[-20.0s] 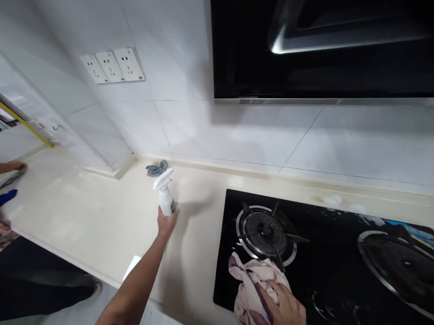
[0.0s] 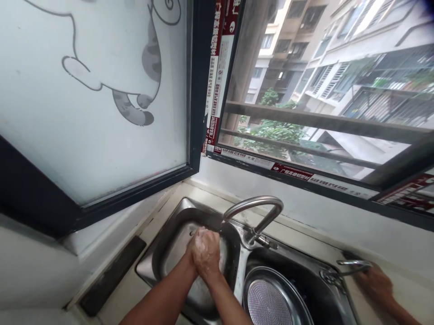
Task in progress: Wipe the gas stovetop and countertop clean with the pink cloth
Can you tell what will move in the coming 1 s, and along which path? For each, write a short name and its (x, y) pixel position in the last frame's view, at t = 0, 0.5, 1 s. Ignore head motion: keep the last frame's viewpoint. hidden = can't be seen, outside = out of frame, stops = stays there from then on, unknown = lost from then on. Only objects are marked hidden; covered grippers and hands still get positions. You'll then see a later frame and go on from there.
pink patterned cloth: hidden (209, 234) (219, 230)

